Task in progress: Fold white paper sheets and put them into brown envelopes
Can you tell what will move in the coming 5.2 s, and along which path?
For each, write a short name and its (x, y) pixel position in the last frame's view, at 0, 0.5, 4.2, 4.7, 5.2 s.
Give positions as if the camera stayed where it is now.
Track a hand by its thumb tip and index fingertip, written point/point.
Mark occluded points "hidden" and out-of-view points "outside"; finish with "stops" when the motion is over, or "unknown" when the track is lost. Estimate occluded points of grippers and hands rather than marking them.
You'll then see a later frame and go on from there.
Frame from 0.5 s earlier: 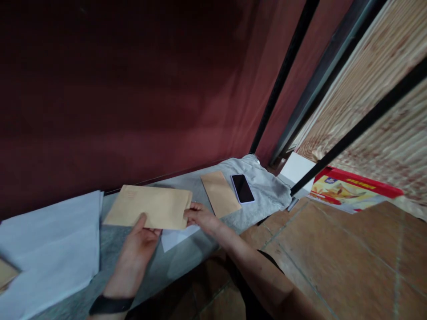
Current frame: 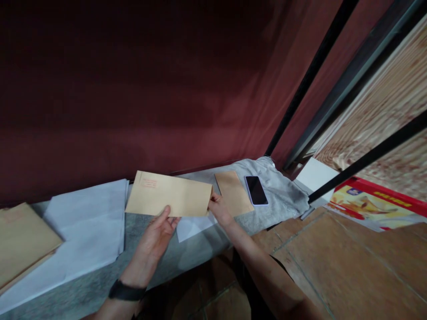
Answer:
brown envelope: (170, 196) (182, 196) (196, 229) (180, 221) (162, 219)
left hand: (171, 207)/(170, 205) (189, 224)/(185, 215) (193, 239)/(201, 215) (177, 229)/(182, 205) (161, 226)/(159, 202)

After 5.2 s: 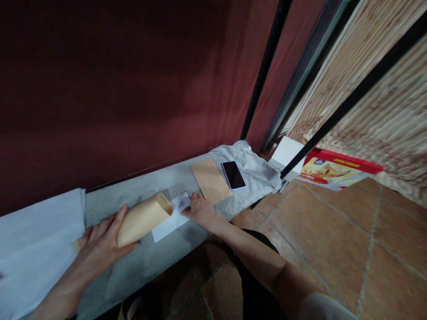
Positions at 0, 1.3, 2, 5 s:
folded white paper sheet: (172, 220) (181, 196) (182, 200) hidden
brown envelope: (132, 225) (130, 225) (145, 220) (151, 196)
left hand: (132, 232)/(125, 207) (132, 237)/(122, 209) (146, 232)/(140, 204) (164, 213)/(160, 213)
right hand: (183, 212)/(190, 201) (198, 193)/(198, 196) (187, 199)/(192, 206) (181, 198)/(181, 201)

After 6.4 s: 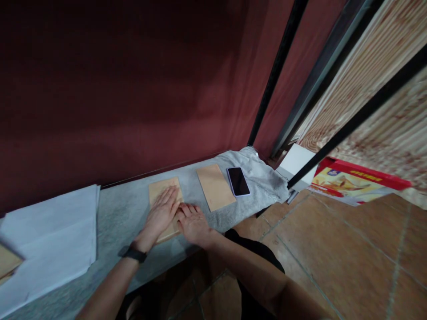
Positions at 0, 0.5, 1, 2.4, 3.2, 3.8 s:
left hand: (178, 203)/(177, 190) (179, 202)/(180, 190) (180, 218)/(182, 204) (167, 240)/(173, 230) (165, 239)/(172, 233) (165, 233)/(170, 221)
right hand: (177, 223)/(176, 211) (179, 223)/(177, 213) (188, 217)/(181, 218) (177, 210)/(177, 198) (181, 222)/(177, 211) (171, 240)/(169, 222)

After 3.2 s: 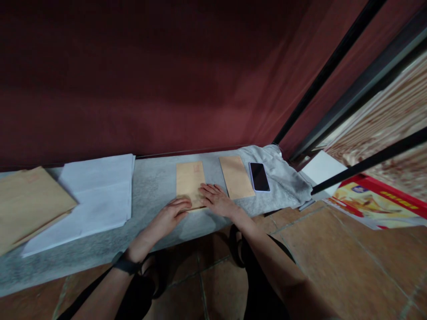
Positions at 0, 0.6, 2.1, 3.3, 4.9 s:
left hand: (187, 213)/(192, 209) (187, 208)/(191, 199) (203, 181)/(203, 171) (191, 197)/(178, 181) (185, 196)/(181, 192)
right hand: (201, 202)/(198, 191) (192, 215)/(191, 199) (191, 220)/(199, 199) (196, 211)/(200, 193) (193, 225)/(194, 204)

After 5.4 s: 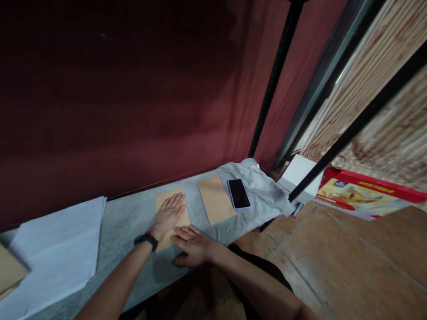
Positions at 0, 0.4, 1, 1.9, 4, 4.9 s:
brown envelope: (172, 219) (172, 213) (172, 216) (173, 210) (181, 216) (180, 221)
left hand: (183, 208)/(184, 197) (185, 233)/(188, 216) (176, 249)/(184, 241) (185, 227)/(186, 215) (181, 239)/(177, 232) (178, 242)/(177, 239)
right hand: (173, 267)/(170, 242) (182, 232)/(183, 236) (180, 239)/(178, 226) (190, 235)/(185, 239) (194, 215)/(191, 207) (181, 217)/(187, 203)

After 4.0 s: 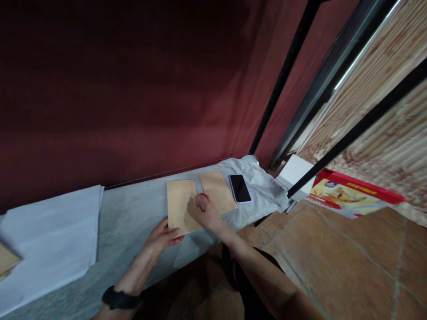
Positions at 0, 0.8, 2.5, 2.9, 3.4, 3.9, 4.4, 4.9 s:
brown envelope: (183, 207) (182, 212) (171, 210) (168, 212) (168, 213) (167, 211) (168, 213) (177, 181)
left hand: (185, 229)/(179, 223) (181, 232)/(179, 229) (159, 219)/(155, 212) (181, 216)/(183, 205) (178, 208)/(181, 198) (186, 225)/(191, 213) (176, 229)/(178, 215) (169, 212)/(170, 203)
right hand: (196, 207)/(193, 199) (182, 208)/(188, 195) unknown

